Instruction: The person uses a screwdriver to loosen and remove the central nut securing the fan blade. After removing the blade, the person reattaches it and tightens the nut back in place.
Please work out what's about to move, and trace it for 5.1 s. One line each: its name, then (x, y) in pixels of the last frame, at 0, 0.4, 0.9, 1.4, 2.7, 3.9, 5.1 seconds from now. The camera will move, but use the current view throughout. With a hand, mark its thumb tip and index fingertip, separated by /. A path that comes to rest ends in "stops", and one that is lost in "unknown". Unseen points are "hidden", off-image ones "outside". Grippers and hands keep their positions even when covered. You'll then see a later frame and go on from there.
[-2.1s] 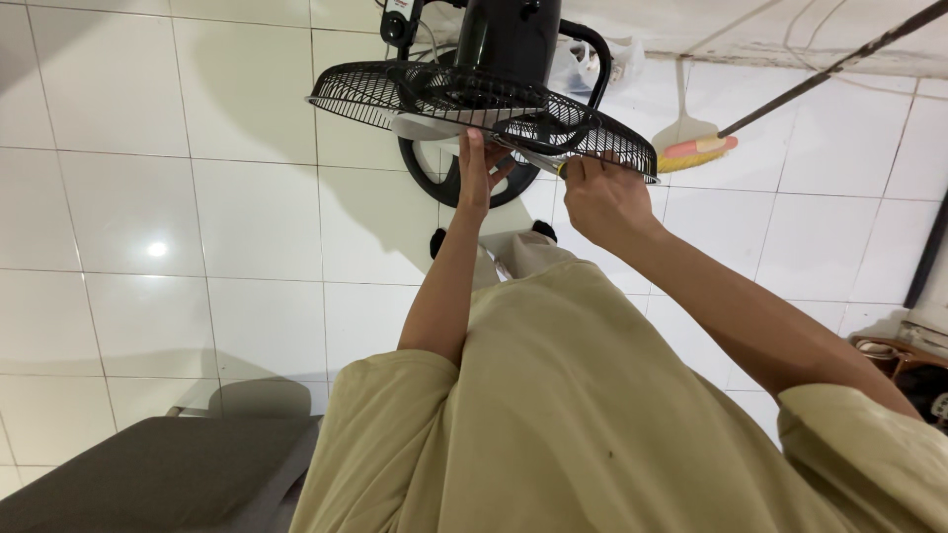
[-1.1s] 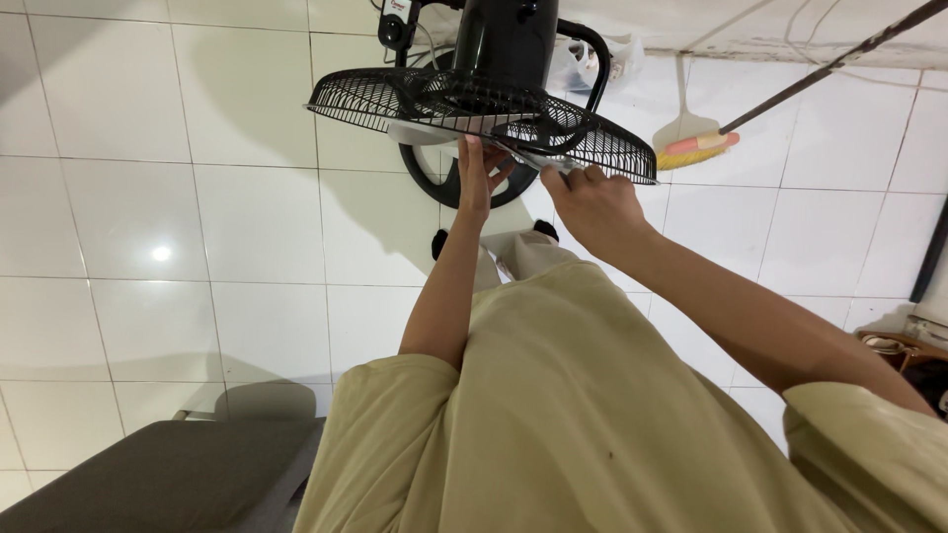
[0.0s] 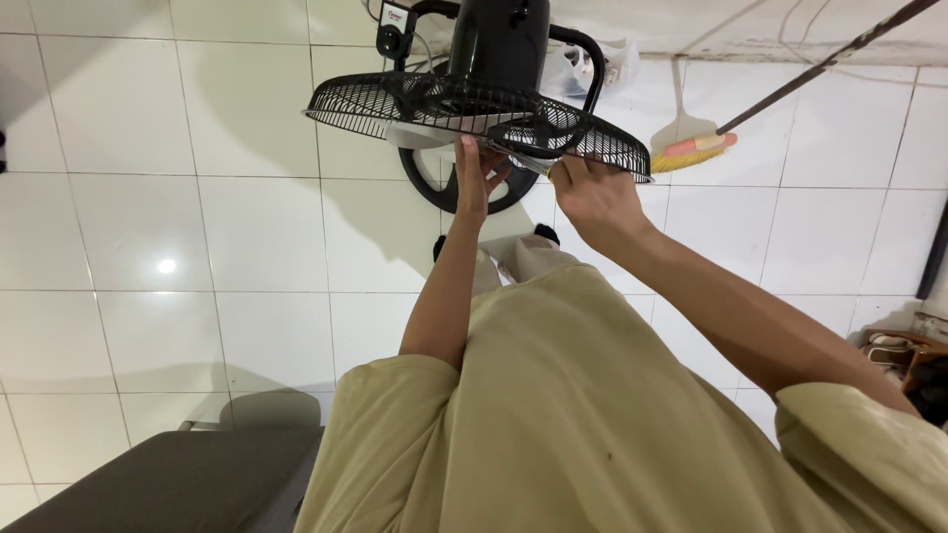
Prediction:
right hand: (579, 188)/(568, 174) (565, 190)/(566, 170) (565, 190)/(571, 172) (575, 193)/(575, 179) (567, 202)/(560, 178) (550, 209)/(559, 178) (566, 176)/(555, 176)

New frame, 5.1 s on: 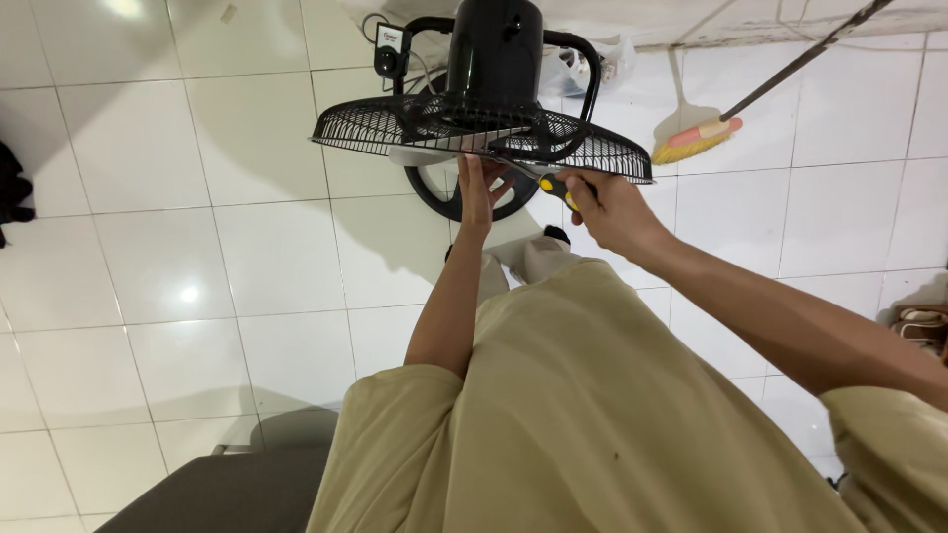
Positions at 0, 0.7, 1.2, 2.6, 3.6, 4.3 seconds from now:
black and yellow screwdriver: (550, 185) (557, 192) (552, 173) (558, 179) (564, 197) (573, 233)
left hand: (471, 155)/(482, 148) (456, 151)/(477, 144) (456, 148)/(480, 141) (471, 151)/(474, 143) (457, 160)/(476, 150) (443, 151)/(478, 138)
right hand: (570, 179)/(559, 179) (576, 226)/(573, 183) (585, 195)/(560, 166) (572, 192)/(578, 181) (582, 225)/(585, 197) (612, 265)/(588, 245)

